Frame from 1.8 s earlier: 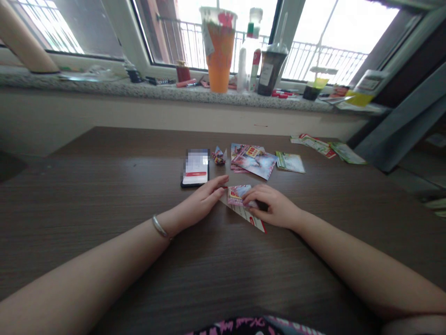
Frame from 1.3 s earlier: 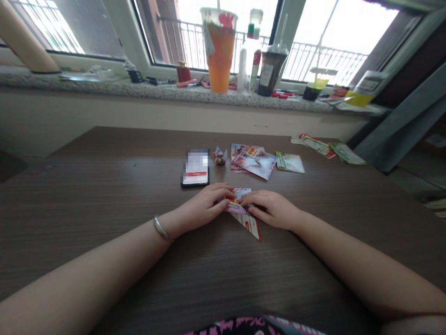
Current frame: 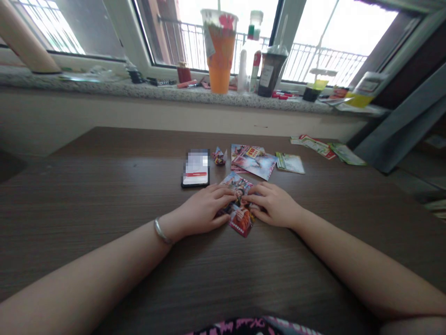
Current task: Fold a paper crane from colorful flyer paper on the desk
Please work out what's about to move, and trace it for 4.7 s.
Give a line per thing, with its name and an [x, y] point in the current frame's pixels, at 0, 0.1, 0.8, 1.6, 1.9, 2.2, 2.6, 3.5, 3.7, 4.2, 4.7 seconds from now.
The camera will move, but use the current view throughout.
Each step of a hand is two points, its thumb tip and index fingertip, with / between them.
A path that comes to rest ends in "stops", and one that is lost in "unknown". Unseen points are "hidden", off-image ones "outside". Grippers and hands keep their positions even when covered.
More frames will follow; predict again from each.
colorful square flyer paper: [239, 201] [238, 201] [238, 204] [238, 198] [238, 193] [237, 190] [238, 190] [235, 193] [236, 192] [236, 190] [236, 187]
left hand: [231, 217]/[240, 201] [231, 219]/[240, 200] [223, 226]/[232, 201] [227, 221]/[228, 205] [224, 199]/[222, 192] [220, 196]/[226, 178] [223, 198]/[237, 196] [219, 205]/[221, 208] [219, 206]/[219, 207] [217, 198]/[223, 199] [216, 195]/[228, 189]
right hand: [251, 210]/[242, 201] [250, 214]/[242, 203] [257, 224]/[244, 200] [254, 209]/[249, 207] [254, 202]/[252, 188] [251, 201]/[247, 187] [248, 202]/[237, 202] [260, 204]/[253, 208] [261, 203]/[256, 206] [261, 198]/[256, 199] [257, 194]/[251, 189]

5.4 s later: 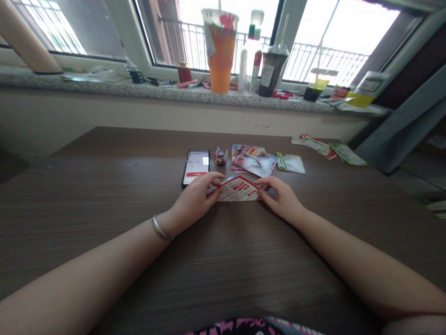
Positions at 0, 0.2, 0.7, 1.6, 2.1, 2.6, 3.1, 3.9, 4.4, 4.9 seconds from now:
left hand: [219, 189]/[224, 179] [221, 192]/[227, 188] [228, 207]/[235, 209] [231, 225]/[236, 214] [232, 227]/[231, 218] [235, 207]/[231, 214] [230, 201]/[227, 208] [226, 201]/[223, 204] [225, 200]/[221, 202] [229, 200]/[231, 200]
right hand: [261, 191]/[255, 186] [260, 194]/[256, 195] [254, 210]/[251, 212] [253, 212]/[251, 213] [253, 208]/[250, 210] [250, 209]/[248, 210] [252, 207]/[247, 205] [249, 208]/[241, 206] [249, 208]/[241, 205] [250, 203]/[242, 199]

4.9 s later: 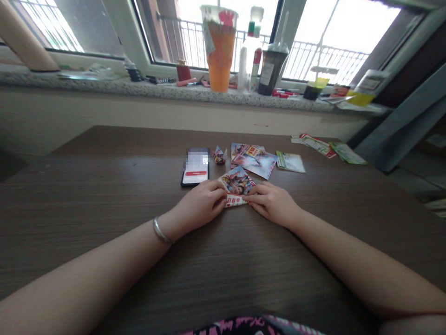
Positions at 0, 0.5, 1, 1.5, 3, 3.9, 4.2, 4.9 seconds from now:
left hand: [228, 200]/[230, 200] [227, 204]/[224, 205] [227, 204]/[227, 201] [228, 206]/[229, 201] [232, 212]/[238, 200] [231, 218]/[240, 201] [228, 220]/[239, 203] [231, 216]/[242, 203]

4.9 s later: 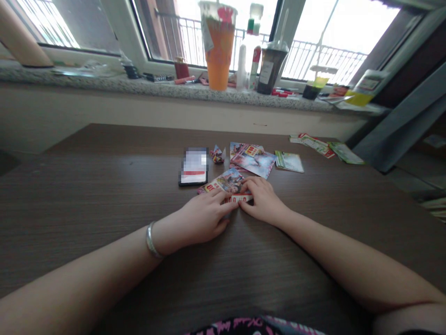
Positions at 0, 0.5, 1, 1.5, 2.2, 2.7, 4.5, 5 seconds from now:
right hand: [240, 201]/[242, 194] [246, 200]/[244, 191] [252, 197]/[249, 191] [258, 197]/[250, 191] [265, 194]/[255, 192] [246, 204]/[239, 206] [253, 205]/[244, 208] [253, 207]/[246, 210]

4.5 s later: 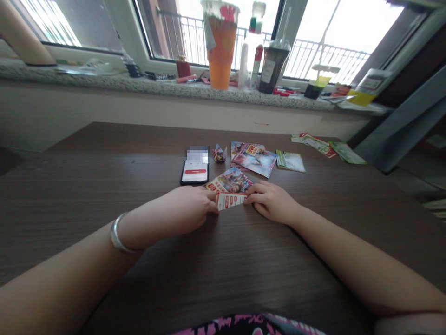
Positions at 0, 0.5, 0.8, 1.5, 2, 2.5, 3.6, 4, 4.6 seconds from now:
colorful square flyer paper: [231, 188] [231, 187] [235, 186] [240, 205] [239, 202] [235, 198] [237, 194] [240, 193] [243, 192]
right hand: [253, 202]/[244, 205] [253, 204]/[246, 207] [253, 200]/[245, 202] [253, 198]/[242, 198] [249, 217]/[235, 201] [248, 219]/[234, 199] [250, 212]/[241, 210] [245, 211]/[240, 212] [250, 192]/[250, 195]

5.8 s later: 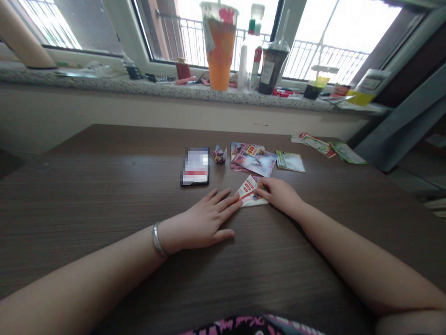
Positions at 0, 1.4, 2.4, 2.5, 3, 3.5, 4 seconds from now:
left hand: [236, 236]/[245, 203] [230, 232]/[245, 208] [234, 229]/[243, 208] [233, 230]/[242, 208] [230, 224]/[237, 213] [230, 216]/[232, 217] [231, 220]/[244, 206]
right hand: [255, 190]/[259, 192] [250, 199]/[255, 200] stops

